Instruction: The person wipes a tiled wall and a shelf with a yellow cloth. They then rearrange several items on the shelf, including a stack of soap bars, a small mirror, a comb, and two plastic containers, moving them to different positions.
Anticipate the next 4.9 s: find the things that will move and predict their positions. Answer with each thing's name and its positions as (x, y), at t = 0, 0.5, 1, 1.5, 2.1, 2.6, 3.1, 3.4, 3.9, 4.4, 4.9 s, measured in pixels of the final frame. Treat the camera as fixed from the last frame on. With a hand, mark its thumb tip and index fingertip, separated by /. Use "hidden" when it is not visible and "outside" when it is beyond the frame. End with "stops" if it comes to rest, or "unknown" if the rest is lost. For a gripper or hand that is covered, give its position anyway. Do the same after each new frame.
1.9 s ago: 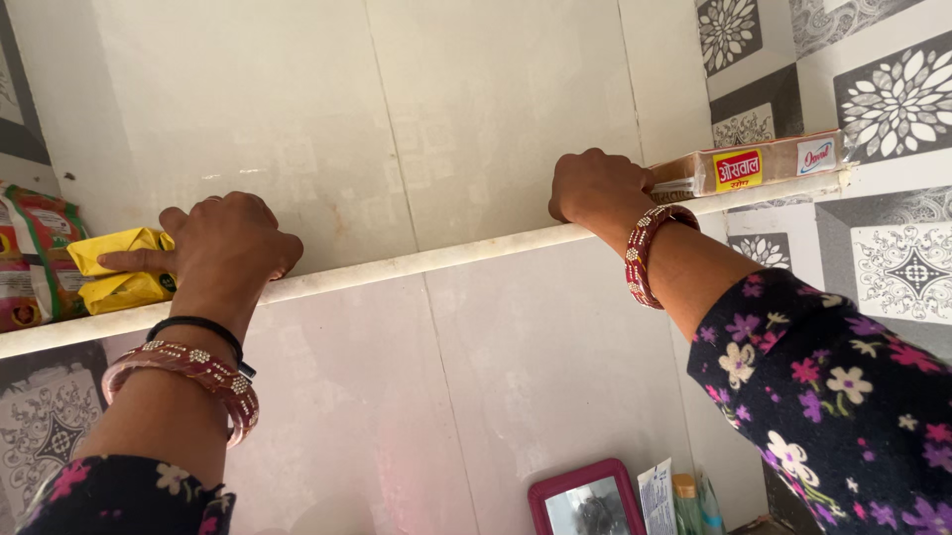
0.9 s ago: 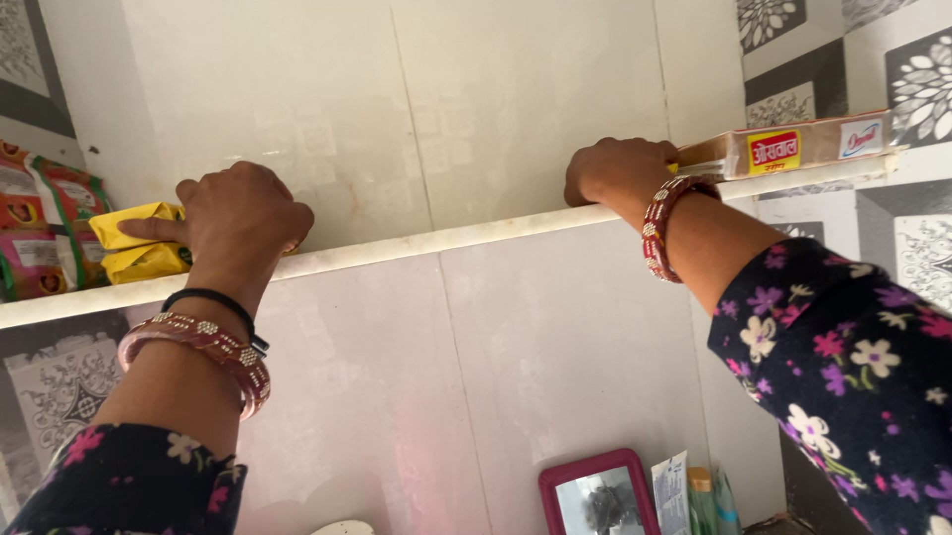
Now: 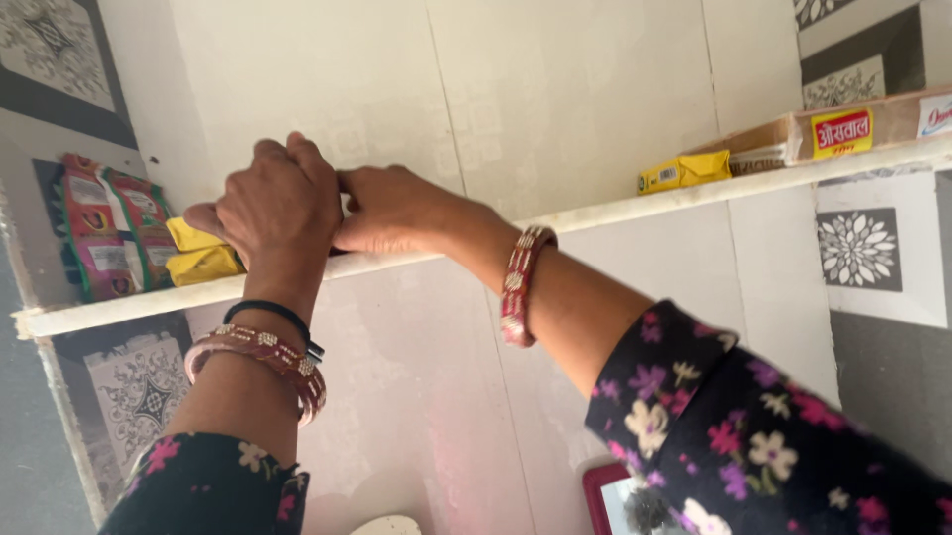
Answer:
yellow wrapped soap bar: (333, 230) (342, 214) (461, 204) (565, 195) hidden hidden (650, 166) (660, 174) (663, 186) stops
left hand: (291, 136)/(290, 174) (281, 123)/(293, 161) (358, 151)/(353, 174) (403, 204)/(387, 205) (499, 185)/(484, 191) (541, 196)/(515, 198) (540, 198)/(516, 200) (545, 203)/(522, 204) (487, 159)/(493, 140) (317, 197)/(311, 178) (282, 210)/(284, 214)
right hand: (326, 246)/(333, 203) (342, 240)/(337, 207) (425, 208)/(443, 201) (584, 181)/(594, 169) (604, 151)/(607, 157) (598, 153)/(598, 160) (587, 181)/(580, 184) (586, 190)/(582, 190) (543, 172)/(549, 178) (335, 220)/(344, 225) (295, 263)/(317, 257)

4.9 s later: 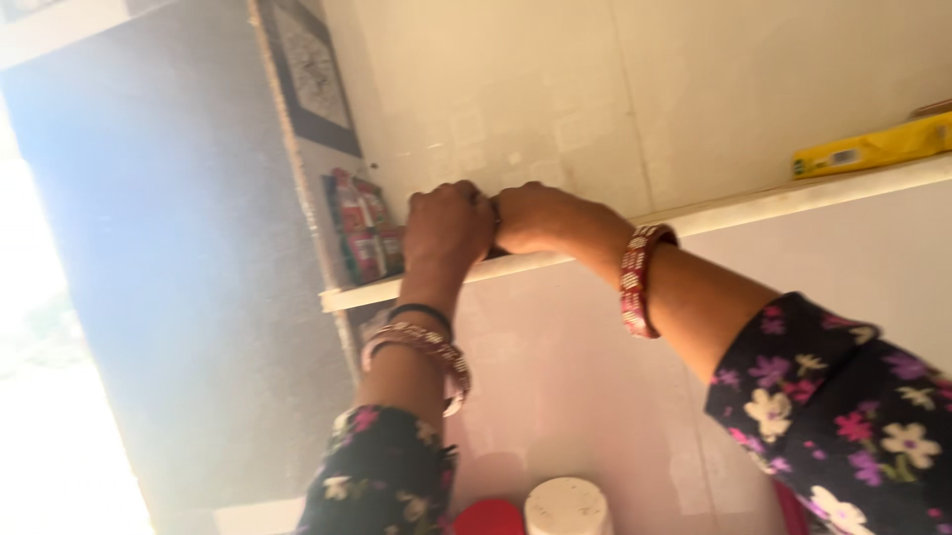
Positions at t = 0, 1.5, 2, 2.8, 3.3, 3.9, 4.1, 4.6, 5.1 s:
yellow wrapped soap bar: hidden (707, 183) hidden hidden hidden (820, 163) stops
yellow wrapped soap bar: (479, 216) (479, 216) (479, 216) (479, 216) (479, 216) (479, 216) (479, 216) (492, 213) (504, 210)
left hand: (480, 196)/(477, 200) (698, 201)/(685, 208) (735, 196)/(720, 190) (723, 181)/(722, 166) (720, 168)/(725, 147) (644, 193)/(626, 163) (558, 212)/(548, 182) (485, 233)/(431, 195) (499, 207)/(479, 208)
right hand: (489, 240)/(501, 236) (724, 186)/(715, 170) (759, 156)/(758, 153) (776, 128)/(806, 133) (777, 137)/(803, 142) (664, 187)/(672, 185) (596, 203)/(597, 206) (490, 202)/(474, 199) (480, 175)/(493, 210)

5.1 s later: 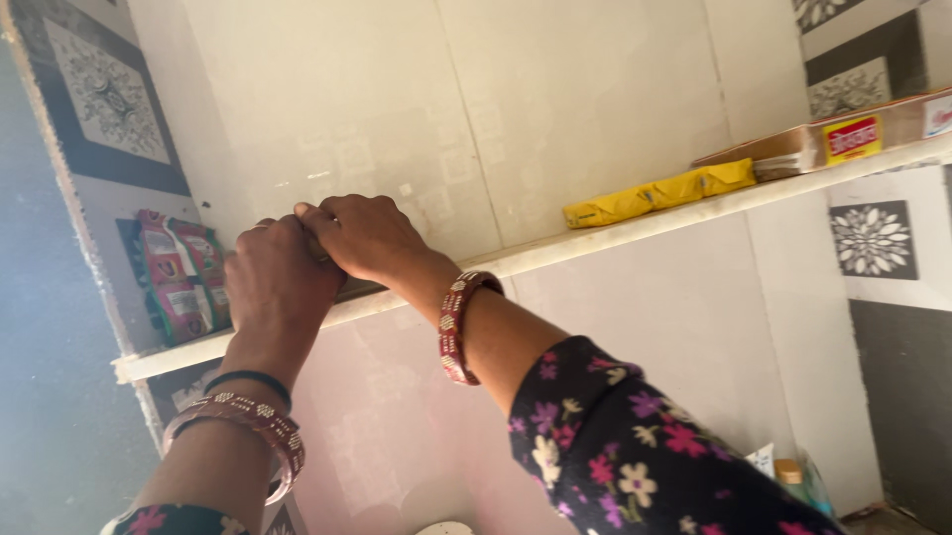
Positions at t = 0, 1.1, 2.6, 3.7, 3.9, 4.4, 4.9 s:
yellow wrapped soap bar: (317, 250) (363, 251) hidden hidden hidden (545, 150) (571, 147)
left hand: (330, 243)/(309, 244) (369, 271)/(375, 212) (523, 231)/(516, 233) (534, 231)/(503, 168) (543, 227)/(515, 164) (549, 205)/(503, 150) (575, 207)/(555, 213)
right hand: (302, 209)/(327, 246) (356, 250)/(398, 254) (543, 221)/(541, 220) (542, 226)/(540, 200) (539, 220)/(543, 177) (531, 166)/(568, 126) (564, 159)/(578, 147)

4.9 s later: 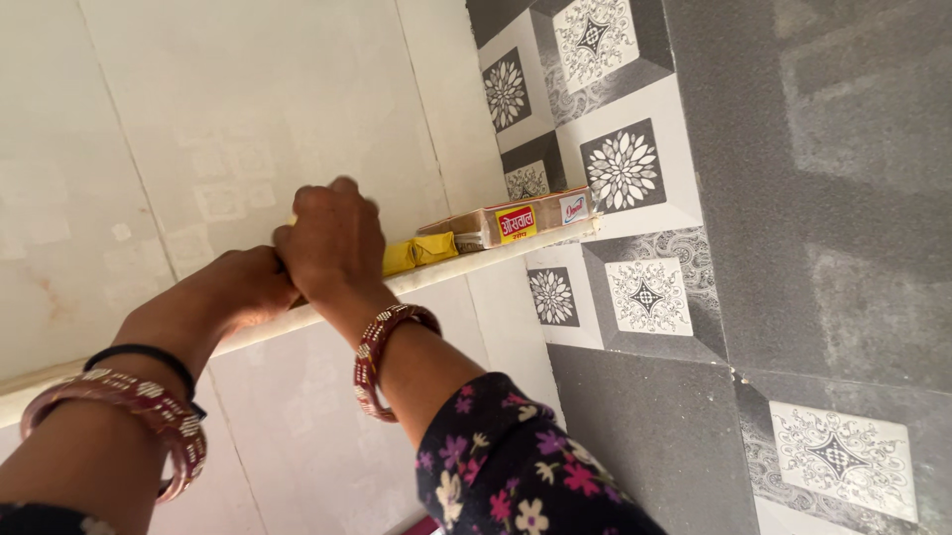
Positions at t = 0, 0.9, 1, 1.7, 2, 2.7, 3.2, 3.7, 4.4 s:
yellow wrapped soap bar: (367, 271) (367, 271) (367, 271) (367, 271) (307, 287) (322, 203) (330, 228) stops
yellow wrapped soap bar: (293, 223) (359, 248) (365, 251) hidden hidden hidden (430, 229) stops
left hand: (310, 282)/(294, 286) (389, 272)/(364, 249) (392, 275)/(364, 253) (369, 275)/(351, 284) (342, 258)/(332, 253) (296, 208)/(259, 175) (315, 204)/(323, 217) (327, 183)/(338, 230) (345, 188)/(343, 237)
right hand: (286, 234)/(303, 222) (371, 234)/(389, 213) (374, 231)/(389, 216) (368, 222)/(383, 223) (340, 216)/(345, 222) (326, 221)/(310, 190) (325, 245)/(338, 229) (320, 251)/(346, 247) (326, 271)/(342, 207)

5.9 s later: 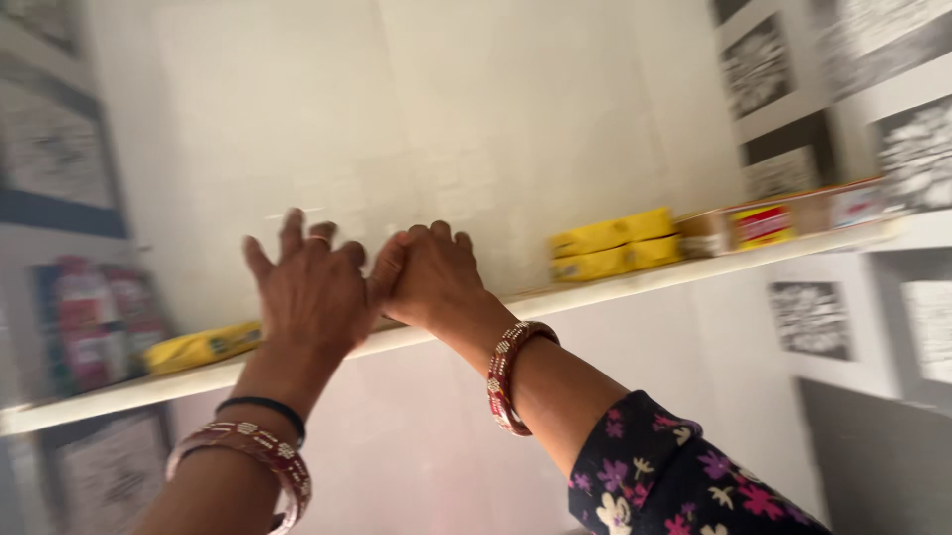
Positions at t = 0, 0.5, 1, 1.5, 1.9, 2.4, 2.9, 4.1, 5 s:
red and green sachet strip: (101, 320) (101, 320) (101, 320) (101, 320) (101, 320) hidden hidden hidden (88, 363)
left hand: (399, 245)/(356, 271) (173, 338)/(133, 327) (200, 291)/(192, 299) (343, 222)/(341, 243) (460, 179)/(465, 214) (493, 151)/(508, 200) (516, 163)/(525, 205) (276, 278)/(290, 256) (79, 385)/(84, 352)
right hand: (388, 268)/(403, 281) (202, 366)/(198, 358) (216, 348)/(221, 338) (337, 287)/(360, 264) (458, 260)/(473, 245) (493, 208)/(512, 204) (511, 206)/(528, 195) (282, 321)/(313, 292) (133, 371)/(109, 336)

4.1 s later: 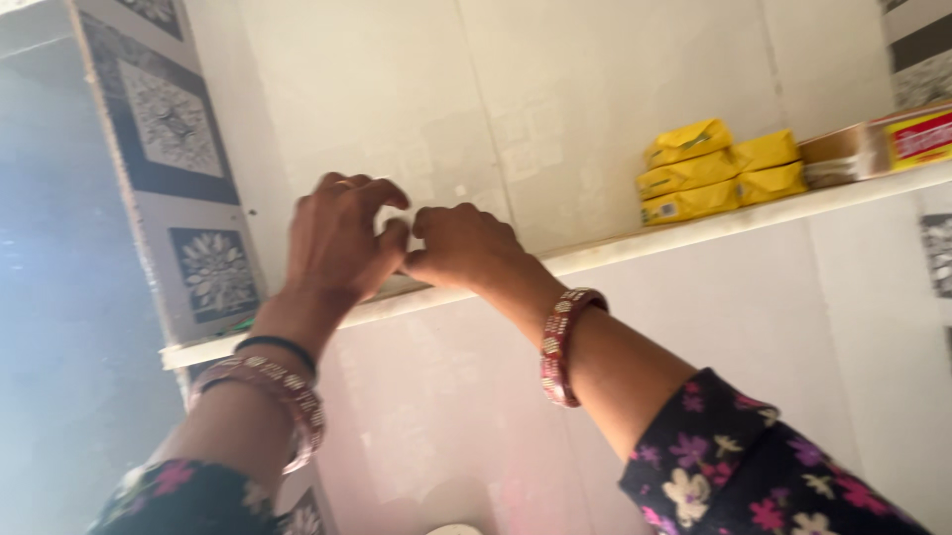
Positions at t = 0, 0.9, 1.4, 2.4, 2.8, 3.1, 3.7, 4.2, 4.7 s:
red and green sachet strip: hidden (244, 296) (185, 293) (173, 303) (177, 306) (238, 303) (238, 303) hidden hidden
left hand: (394, 225)/(405, 205) (248, 314)/(248, 288) (191, 234)/(176, 271) (190, 312)/(144, 312) (196, 308)/(148, 317) (206, 251)/(165, 222) (391, 204)/(389, 203) (562, 203)/(562, 188) (586, 237)/(601, 215)
right hand: (399, 265)/(422, 241) (285, 305)/(265, 276) (269, 303)/(241, 217) (262, 313)/(240, 244) (259, 313)/(242, 242) (270, 287)/(262, 223) (411, 220)/(414, 212) (577, 210)/(586, 181) (632, 201)/(658, 132)

